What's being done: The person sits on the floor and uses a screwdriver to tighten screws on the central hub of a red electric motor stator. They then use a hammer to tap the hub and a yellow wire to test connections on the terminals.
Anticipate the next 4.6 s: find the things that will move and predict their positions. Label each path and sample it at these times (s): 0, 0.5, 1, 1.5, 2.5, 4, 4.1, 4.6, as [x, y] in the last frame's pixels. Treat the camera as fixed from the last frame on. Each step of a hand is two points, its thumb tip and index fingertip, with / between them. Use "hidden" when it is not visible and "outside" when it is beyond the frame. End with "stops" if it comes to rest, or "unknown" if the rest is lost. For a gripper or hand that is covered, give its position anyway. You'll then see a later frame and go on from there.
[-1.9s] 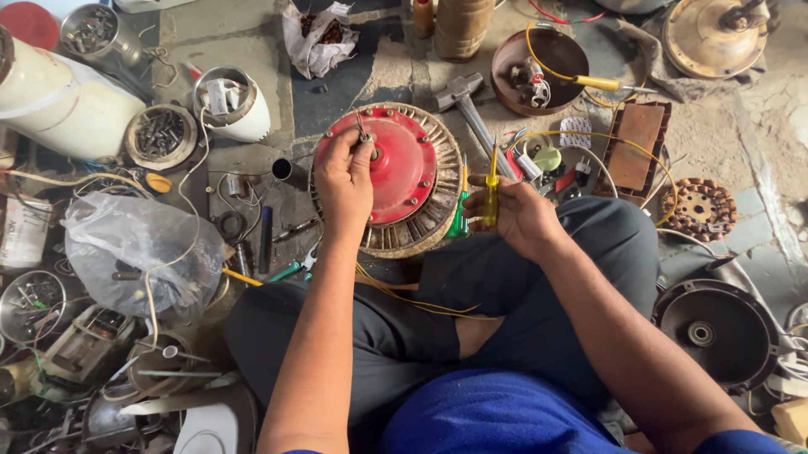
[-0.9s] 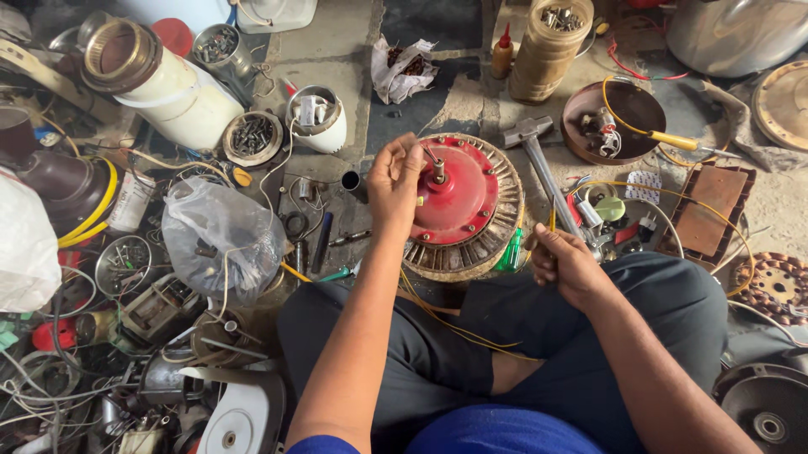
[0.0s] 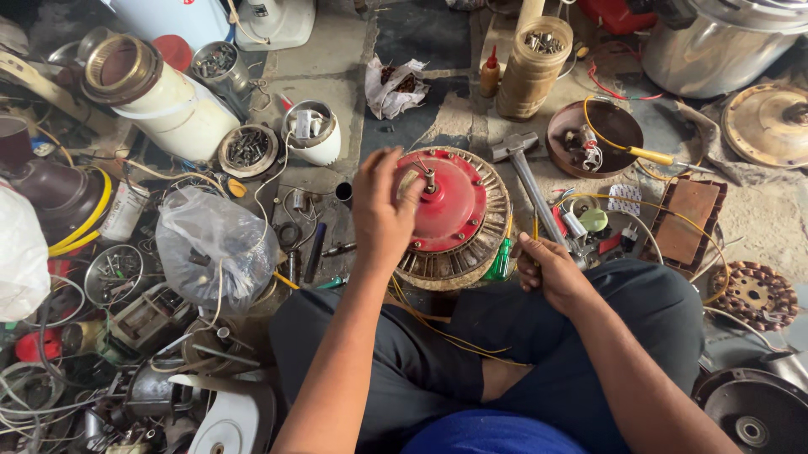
yellow-handled screwdriver: [534, 233] [533, 235] [532, 232] [531, 232] [531, 233] [530, 236] [529, 236] [486, 228]
left hand: [415, 180]/[393, 155] [415, 181]/[406, 179] [411, 177]/[404, 175] [416, 176]/[409, 172] [421, 179]/[414, 177] [404, 139]/[406, 132] [403, 161]/[402, 145] [438, 180]/[433, 168]
right hand: [525, 236]/[517, 256] [524, 236]/[516, 257] [525, 236]/[516, 256] [523, 235]/[515, 256] [523, 235]/[515, 256] [517, 235]/[513, 256] [516, 235]/[511, 254] [491, 240]/[486, 225]

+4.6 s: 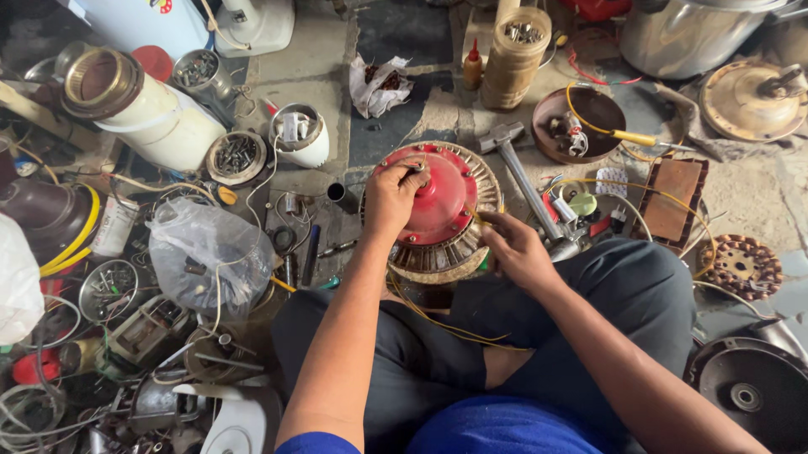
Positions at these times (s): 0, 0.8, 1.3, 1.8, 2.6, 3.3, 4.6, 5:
yellow-handled screwdriver: [478, 218] [448, 192] [435, 213] [435, 217] [423, 221] [425, 214] [431, 187] [448, 205]
right hand: [485, 230]/[478, 215] [458, 199]/[450, 188] [437, 203]/[427, 206] [434, 198]/[422, 210] [426, 199]/[414, 212] [424, 194]/[416, 206] [422, 175]/[423, 204] [417, 172]/[416, 188]

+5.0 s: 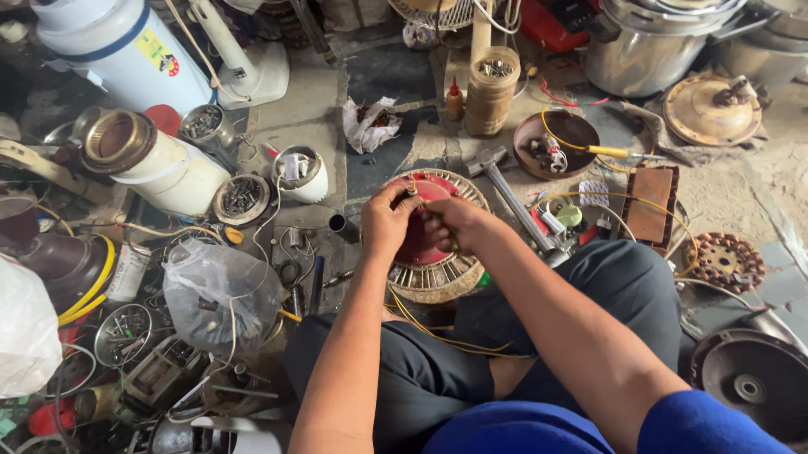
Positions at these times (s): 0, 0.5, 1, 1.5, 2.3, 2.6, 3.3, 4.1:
yellow-handled screwdriver: [442, 224] [439, 234] [443, 190] [438, 185] [481, 178] [469, 191] [444, 219] [437, 213]
right hand: [411, 197]/[412, 211] [419, 194]/[419, 195] [423, 192]/[426, 179] [416, 186]/[412, 173] [457, 162]/[454, 172] [470, 191]/[461, 208] [449, 225]/[446, 214] [440, 216]/[437, 207]

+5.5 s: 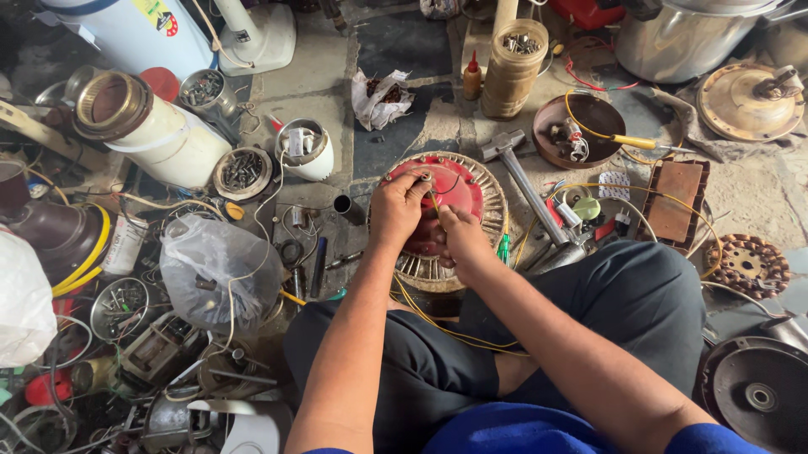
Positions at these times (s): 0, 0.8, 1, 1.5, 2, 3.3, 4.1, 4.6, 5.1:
yellow-handled screwdriver: [437, 208] [437, 203] [438, 212] [440, 235] [436, 237] [453, 213] [445, 177] [459, 175] [461, 221]
right hand: [439, 201]/[429, 210] [437, 196]/[422, 209] [431, 192]/[427, 203] [434, 196]/[426, 205] [433, 198]/[420, 212] [420, 180]/[432, 199] [428, 182]/[438, 171] [433, 173]/[435, 176] [459, 229]/[448, 214]

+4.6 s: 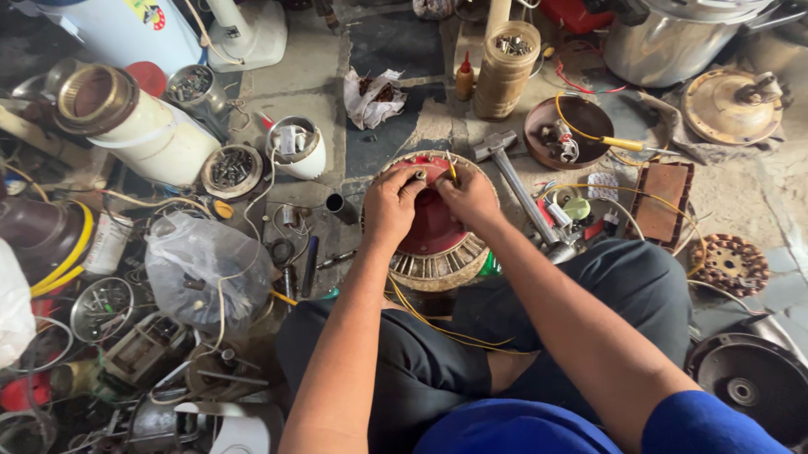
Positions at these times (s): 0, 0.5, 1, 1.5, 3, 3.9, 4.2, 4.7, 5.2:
yellow-handled screwdriver: [453, 174] [454, 219] [446, 206] [448, 204] [431, 202] [431, 203] [433, 225] [439, 230] [445, 216]
thin motor lead wire: hidden [440, 181] [443, 175] [443, 175] [446, 175] [442, 176] [443, 173] [433, 166] [431, 167]
right hand: [427, 171]/[428, 175] [453, 228]/[441, 213] [456, 206]/[450, 200] [460, 203]/[449, 196] [430, 197]/[422, 211] [430, 194]/[426, 209] [423, 191]/[423, 196] [429, 191]/[413, 203] [425, 188]/[424, 215]

